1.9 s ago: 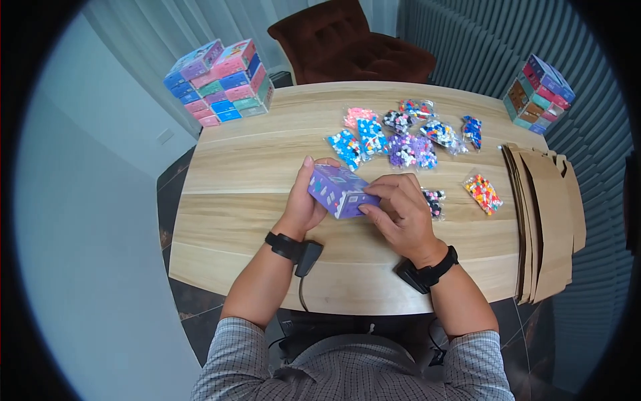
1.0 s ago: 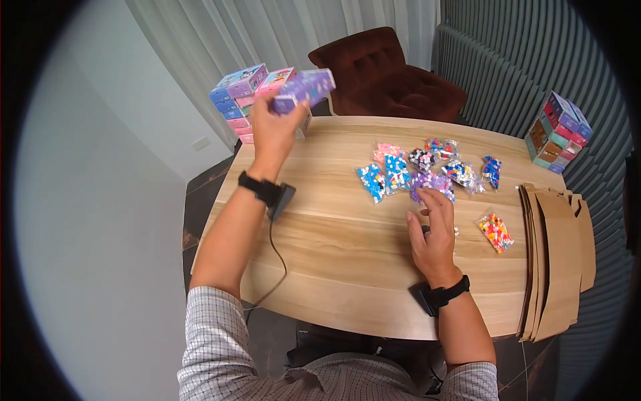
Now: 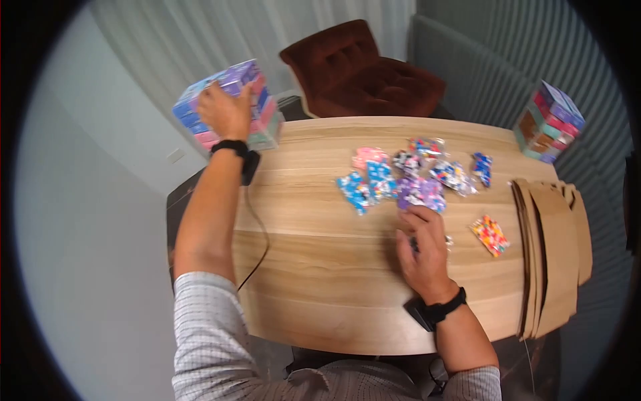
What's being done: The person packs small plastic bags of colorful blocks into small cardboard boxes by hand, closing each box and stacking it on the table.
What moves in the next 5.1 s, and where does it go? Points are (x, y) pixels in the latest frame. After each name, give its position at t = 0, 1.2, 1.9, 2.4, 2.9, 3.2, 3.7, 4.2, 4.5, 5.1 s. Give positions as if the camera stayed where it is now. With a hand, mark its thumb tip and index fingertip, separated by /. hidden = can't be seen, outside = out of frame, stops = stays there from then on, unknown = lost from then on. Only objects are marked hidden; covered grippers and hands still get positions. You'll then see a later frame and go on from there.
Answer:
purple and light blue cardboard box: (555, 101) (555, 101) (555, 98) (553, 98) (469, 103) (349, 214) (349, 224) (352, 235) stops
left hand: (251, 85)/(215, 81) (340, 223)/(335, 240) (345, 226)/(336, 242) (346, 225)/(339, 243) (340, 222)/(342, 228) (311, 217)/(321, 189) (311, 208)/(328, 191) (310, 204)/(340, 208) (314, 205)/(345, 210) (312, 203)/(346, 212)
right hand: (401, 235)/(403, 215) (503, 117)/(521, 102) (548, 104)/(573, 110) (549, 106)/(571, 109) (481, 132)/(504, 106) (370, 248)/(389, 196) (367, 259)/(385, 218) (370, 262)/(372, 243) (364, 273)/(361, 253) (388, 257)/(382, 246)

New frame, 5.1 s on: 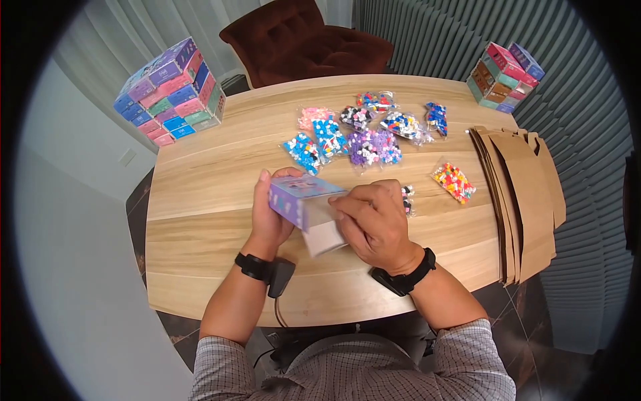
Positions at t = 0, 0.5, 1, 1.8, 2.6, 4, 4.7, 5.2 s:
bag of orange, red and yellow blocks: (454, 182) (454, 182) (454, 182) (449, 175) (425, 154) (346, 213) (331, 211) (319, 213)
left hand: (259, 170)/(296, 173) (255, 169)/(294, 176) (251, 168)/(291, 175) (245, 168)/(283, 169) (250, 167)/(292, 163) (258, 167)/(299, 169) (264, 168)/(305, 172) (262, 169)/(307, 175)
right hand: (347, 213)/(338, 200) (346, 213)/(333, 200) (340, 220)/(339, 207) (449, 170)/(463, 148) (436, 148)/(421, 139) (355, 242)/(349, 192) (360, 223)/(345, 205) (347, 227)/(337, 208)

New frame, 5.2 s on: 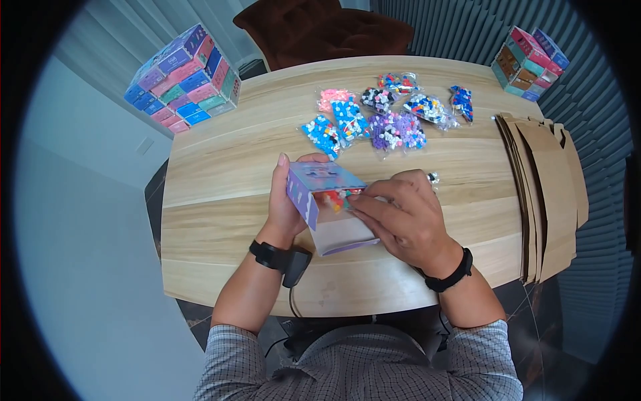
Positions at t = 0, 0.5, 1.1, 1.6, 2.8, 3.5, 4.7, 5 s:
purple and light blue cardboard box: (322, 191) (325, 191) (328, 193) (316, 185) (330, 194) (329, 196) (259, 110) (263, 90)
bag of orange, red and yellow blocks: (338, 200) (330, 202) (342, 202) (325, 186) hidden hidden hidden hidden
left hand: (278, 154)/(326, 159) (284, 152)/(329, 160) (282, 153)/(328, 159) (267, 152)/(315, 152) (279, 157)/(324, 156) (281, 157)/(326, 161) (261, 116)/(229, 119) (279, 97)/(248, 100)
right hand: (367, 216)/(357, 196) (365, 221)/(345, 202) (353, 250)/(341, 220) (354, 230)/(368, 181) (357, 219)/(355, 200) (366, 208)/(368, 190) (392, 177)/(393, 147) (392, 179)/(392, 151)

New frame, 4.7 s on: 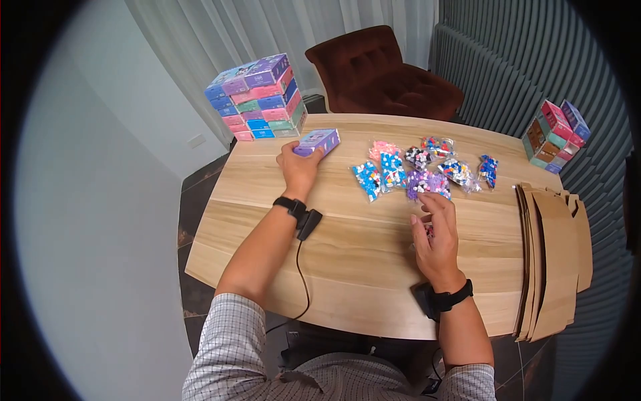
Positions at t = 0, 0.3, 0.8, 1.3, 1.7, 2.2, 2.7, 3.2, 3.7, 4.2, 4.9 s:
purple and light blue cardboard box: (319, 143) (325, 128) (317, 114) (316, 114) (315, 119) stops
pink cardboard box: (555, 119) (555, 119) (555, 119) (555, 119) (555, 119) (555, 119) (555, 119) (556, 118) (546, 108) (375, 195) (363, 206)
left hand: (322, 150)/(294, 144) (339, 138)/(312, 132) (331, 124)/(307, 118) (330, 122)/(317, 126) (337, 177)/(336, 189) (347, 193)/(343, 210) (353, 198)/(344, 215) (355, 199)/(345, 216) (357, 199)/(348, 216) (328, 185)/(345, 171) (327, 179)/(351, 179)
right hand: (416, 218)/(421, 195) (416, 221)/(420, 198) (415, 221)/(418, 200) (422, 218)/(425, 196) (438, 211)/(447, 188) (473, 182)/(488, 162) (546, 127)/(566, 128) (551, 124)/(572, 129) (542, 116)/(567, 118) (396, 214)/(412, 176) (375, 229)/(392, 208)

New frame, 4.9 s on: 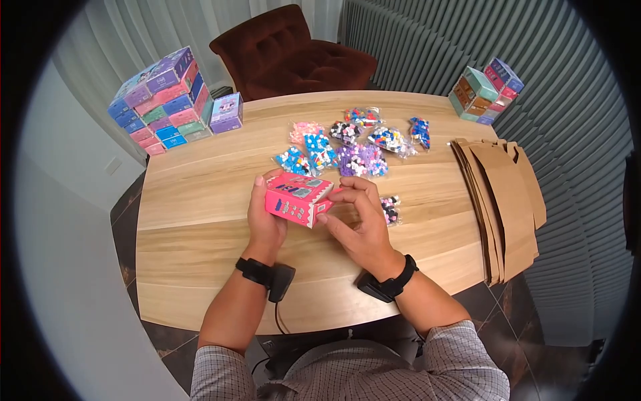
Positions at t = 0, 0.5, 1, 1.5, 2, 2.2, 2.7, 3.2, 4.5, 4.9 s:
pink cardboard box: (298, 198) (302, 200) (298, 200) (290, 205) (291, 205) (295, 200) (303, 203) (300, 205) (306, 213) (308, 213)
bag of black, white and pink blocks: (390, 210) (390, 210) (390, 210) (390, 210) (374, 217) (380, 185) (353, 215) (340, 215) (324, 226) (321, 220)
left hand: (252, 178)/(278, 171) (258, 176)/(287, 171) (253, 173)/(293, 173) (246, 172)/(291, 172) (246, 172)/(291, 165) (249, 172)/(292, 165) (257, 174)/(294, 170) (256, 175)/(294, 172) (265, 176)/(305, 178) (268, 175)/(308, 180)
right hand: (320, 221)/(333, 194) (327, 223)/(330, 193) (320, 247)/(325, 228) (374, 193)/(378, 178) (373, 220)/(381, 200) (376, 197)/(388, 181) (349, 229)/(360, 214) (347, 232)/(351, 226) (342, 243)/(332, 235) (336, 240)/(323, 226)

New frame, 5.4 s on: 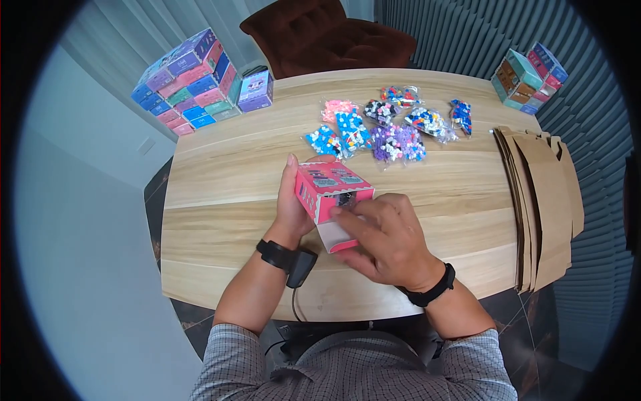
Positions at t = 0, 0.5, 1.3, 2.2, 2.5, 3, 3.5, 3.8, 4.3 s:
pink cardboard box: (332, 192) (332, 195) (336, 191) (307, 106) (257, 78) (256, 78) (256, 81) (253, 82) (276, 77)
left hand: (286, 154)/(332, 156) (288, 155)/(332, 157) (284, 157)/(326, 154) (295, 119)/(277, 111) (266, 82)/(232, 87) (266, 84)/(234, 88) (287, 88)/(280, 88) (280, 93)/(276, 96) (308, 153)/(314, 153)
right hand: (344, 251)/(339, 216) (359, 218)/(364, 200) (362, 216)/(369, 181) (403, 183)/(413, 142) (400, 186)/(404, 147) (396, 187)/(398, 154) (395, 188)/(396, 156) (396, 188)/(397, 157) (418, 177)/(428, 146)

